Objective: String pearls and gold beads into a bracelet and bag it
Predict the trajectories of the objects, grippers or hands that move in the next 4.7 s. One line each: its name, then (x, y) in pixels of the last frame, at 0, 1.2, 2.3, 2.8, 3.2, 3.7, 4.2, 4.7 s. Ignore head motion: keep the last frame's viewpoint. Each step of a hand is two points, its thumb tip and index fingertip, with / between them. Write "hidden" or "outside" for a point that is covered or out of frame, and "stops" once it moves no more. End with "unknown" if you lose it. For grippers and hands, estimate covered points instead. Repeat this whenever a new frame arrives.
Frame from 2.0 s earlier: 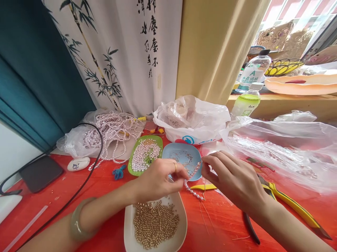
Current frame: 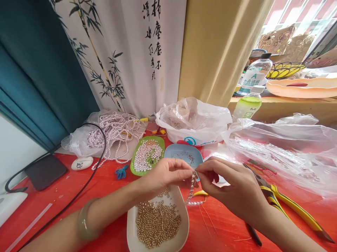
pearl and gold bead bracelet strand: (191, 195) (182, 185) (180, 188) (176, 193) (182, 175) (182, 185) (180, 190) (176, 194)
left hand: (195, 174)/(195, 177) (193, 169)/(189, 167) (192, 173)/(193, 172) (193, 171)/(189, 162) (184, 154)/(193, 164) (189, 162)/(197, 172) (194, 172)/(195, 188) (194, 178)/(194, 179)
right hand: (204, 172)/(199, 180) (189, 174)/(192, 179) (192, 185)/(186, 194) (190, 188)/(187, 197) (192, 180)/(190, 189) (197, 171)/(195, 175) (195, 171)/(193, 184) (198, 167)/(202, 181)

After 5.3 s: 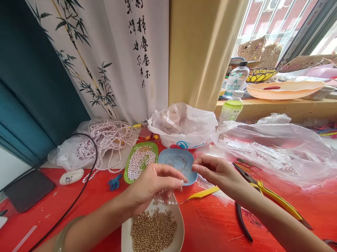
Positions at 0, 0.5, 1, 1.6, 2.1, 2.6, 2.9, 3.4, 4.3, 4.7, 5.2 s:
pearl and gold bead bracelet strand: (165, 200) (165, 203) (169, 203) (168, 199) (170, 205) (174, 207) (174, 209) (176, 209) (193, 197) (194, 198) (193, 195)
small black pliers: (242, 219) (242, 219) (238, 203) (241, 203) (224, 202) (213, 212) (212, 210) (211, 210) (212, 210) (213, 209) (213, 207)
left hand: (184, 182)/(185, 181) (186, 187)/(187, 186) (187, 189)/(188, 188) (187, 185)/(187, 183) (189, 186)/(188, 184) (192, 192)/(191, 190) (194, 195)/(192, 192) (195, 195)/(193, 193) (196, 198)/(192, 196) (196, 200)/(193, 198) (195, 196)/(192, 196)
right hand: (191, 165)/(195, 174) (210, 175)/(205, 173) (233, 218)/(243, 198) (238, 203)/(228, 194) (217, 204)/(212, 210) (211, 212)/(202, 218) (212, 214)/(205, 222) (212, 216)/(200, 215) (210, 214)/(204, 219) (206, 208)/(209, 220) (210, 212)/(203, 213)

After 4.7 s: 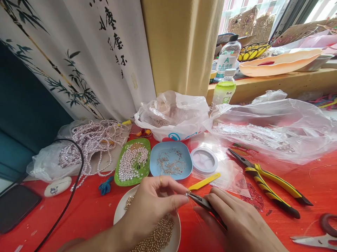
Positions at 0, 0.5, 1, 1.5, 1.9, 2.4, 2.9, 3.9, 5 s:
pearl and gold bead bracelet strand: (187, 195) (186, 191) (186, 193) (187, 195) (170, 207) (165, 211) (165, 213) (167, 218) (163, 217)
small black pliers: (207, 206) (207, 202) (208, 205) (210, 205) (213, 201) (214, 189) (234, 189) (252, 201) (252, 201)
left hand: (189, 197)/(186, 194) (188, 192)/(185, 192) (188, 196)/(185, 193) (190, 197)/(186, 194) (186, 190)/(187, 185) (184, 185)/(189, 172) (182, 184)/(187, 169) (187, 194)/(188, 180) (186, 188)/(186, 179)
right hand: (201, 203)/(206, 214) (206, 206)/(199, 207) (205, 202)/(204, 210) (204, 201)/(212, 213) (204, 197)/(205, 205) (217, 191)/(210, 191) (243, 190)/(237, 190) unknown

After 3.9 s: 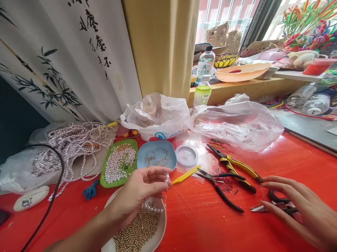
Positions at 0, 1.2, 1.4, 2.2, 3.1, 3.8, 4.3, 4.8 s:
yellow and black long-nose pliers: (229, 162) hidden hidden (210, 180) (186, 186) (188, 188) (184, 186) (220, 155)
left hand: (170, 184)/(171, 172) (169, 178)/(169, 171) (169, 183)/(169, 170) (167, 176)/(165, 170) (176, 191)/(176, 182) (175, 193)/(177, 183) (175, 187)/(177, 181) (175, 186)/(174, 179)

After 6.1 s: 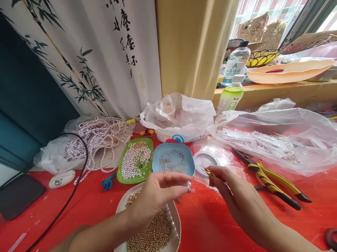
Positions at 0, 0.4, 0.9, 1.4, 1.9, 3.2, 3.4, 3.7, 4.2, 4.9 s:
yellow tweezers: (211, 174) (204, 197) (203, 203) (203, 203) (203, 204) (203, 204) (203, 204) (203, 203) stops
left hand: (189, 187)/(192, 178) (190, 188)/(192, 180) (193, 193)/(194, 185) (191, 192)/(193, 185) (192, 194)/(194, 186) (193, 195)/(195, 188) (193, 196)/(195, 188) (195, 197)/(193, 186) (196, 197)/(194, 195) (194, 194)/(192, 193)
right hand: (214, 178)/(206, 178) (207, 194)/(202, 216) (200, 198)/(205, 224) (199, 199)/(203, 221) (200, 202)/(205, 226) (206, 202)/(204, 223) (203, 201)/(204, 224) (207, 204)/(206, 221) (209, 206)/(205, 219) (211, 206)/(204, 213)

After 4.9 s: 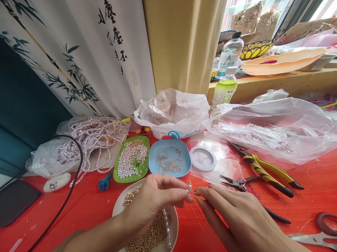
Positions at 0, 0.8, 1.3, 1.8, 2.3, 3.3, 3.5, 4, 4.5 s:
pearl and gold bead bracelet strand: (165, 216) (167, 203) (168, 181) (168, 184) (164, 176) (176, 186) (176, 177) (169, 163) (164, 159)
yellow tweezers: (197, 195) (222, 182) (227, 193) (195, 210) (204, 208) (210, 189) (219, 198) (214, 185) (197, 181)
left hand: (188, 189)/(187, 187) (186, 179)/(192, 191) (173, 170)/(177, 161) (170, 170)/(171, 158) (163, 159)/(165, 152) (184, 192)/(185, 196) (171, 163)/(174, 178) (168, 164)/(171, 172) (164, 158)/(169, 166)
right hand: (206, 199)/(199, 207) (203, 173)/(203, 182) (202, 174)/(200, 187) (177, 225)/(176, 226) (188, 215)/(190, 227) (193, 187)/(198, 203) (197, 182)/(201, 203) (201, 187)/(205, 197) (200, 205)/(193, 215)

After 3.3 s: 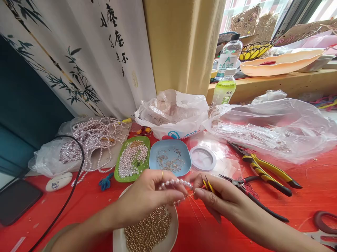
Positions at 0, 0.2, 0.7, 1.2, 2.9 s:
pearl and gold bead bracelet strand: (176, 184) (176, 176) (169, 162) (164, 158) hidden
yellow tweezers: (211, 189) (219, 198) (214, 185) (198, 181) (216, 191)
left hand: (183, 190)/(185, 194) (171, 162)/(174, 177) (168, 163)/(171, 171) (164, 157)/(169, 165) unknown
right hand: (193, 185)/(198, 201) (196, 181)/(201, 201) (200, 186)/(204, 196) (200, 204)/(193, 214) unknown

